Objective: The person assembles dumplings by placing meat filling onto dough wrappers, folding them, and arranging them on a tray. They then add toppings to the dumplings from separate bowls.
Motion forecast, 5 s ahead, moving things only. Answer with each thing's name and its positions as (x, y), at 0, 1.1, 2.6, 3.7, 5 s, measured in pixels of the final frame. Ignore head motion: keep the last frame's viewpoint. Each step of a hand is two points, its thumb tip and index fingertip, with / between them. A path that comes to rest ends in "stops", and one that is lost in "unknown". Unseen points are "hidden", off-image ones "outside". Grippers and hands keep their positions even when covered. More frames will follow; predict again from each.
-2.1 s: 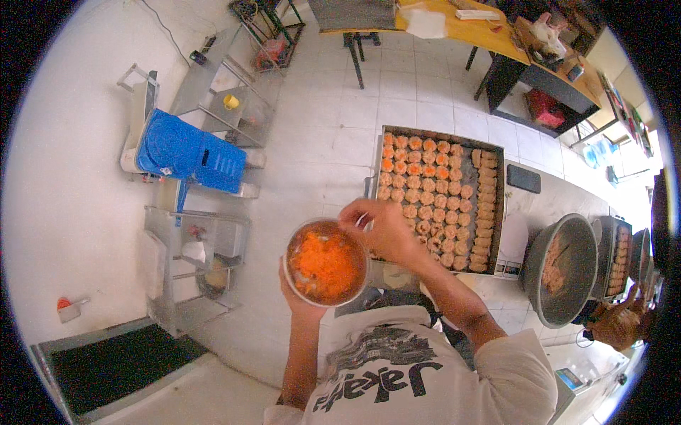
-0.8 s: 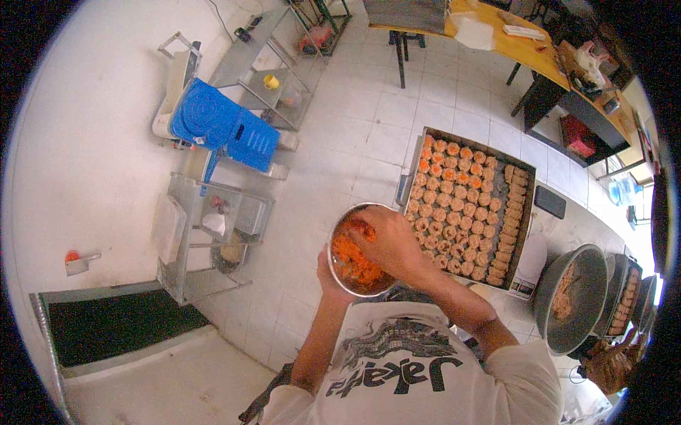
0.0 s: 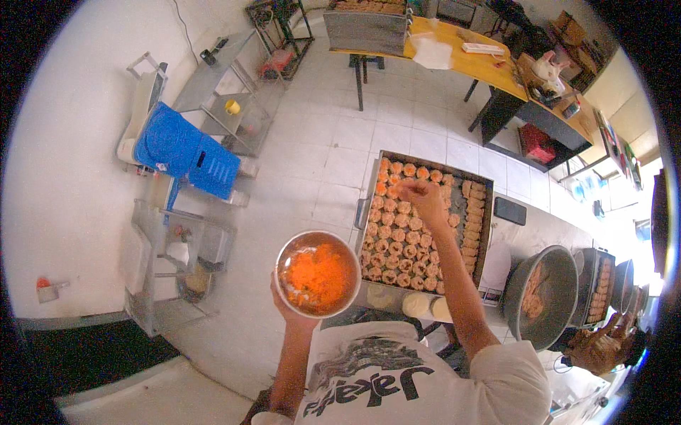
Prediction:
steel bowl of grated carrot: (317, 274) (288, 289) (288, 291) (344, 302) (556, 346)
left hand: (276, 279)/(294, 254) (246, 300)/(262, 273) (246, 303)/(262, 277) (300, 277)/(330, 264) (491, 320)/(492, 312)
right hand: (398, 189)/(398, 186) (425, 182)/(428, 181) (408, 183)/(409, 179) (361, 301)/(356, 276) (549, 360)/(539, 360)

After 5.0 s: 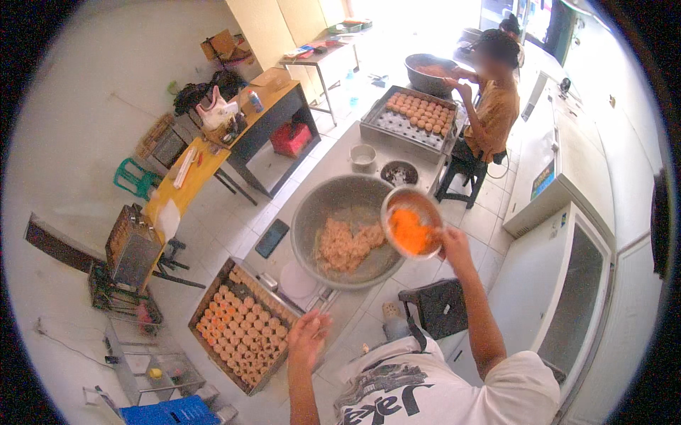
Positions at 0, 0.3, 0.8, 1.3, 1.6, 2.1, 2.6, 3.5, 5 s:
steel bowl of grated carrot: (412, 223) (413, 178) (393, 174) stops
left hand: (315, 321)/(316, 313) (310, 320)/(306, 321) (277, 343)/(285, 322) outside outside outside outside (178, 395)/(170, 376) (148, 253)/(160, 253)
right hand: (435, 229)/(433, 242) (427, 181)/(430, 189) (313, 271)/(305, 266) outside outside outside outside/(195, 423) (176, 379)/(184, 377) (124, 277)/(130, 270)

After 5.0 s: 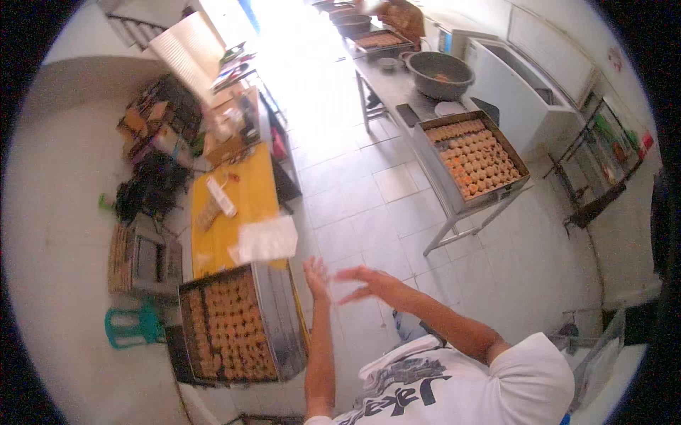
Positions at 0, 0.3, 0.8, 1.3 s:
left hand: (309, 264)/(316, 256) (342, 195)/(349, 190) (336, 129)/(332, 119) (339, 146)/(335, 148)
right hand: (360, 273)/(339, 273) (351, 191)/(357, 188) (349, 120)/(325, 132) (402, 131)/(419, 111)

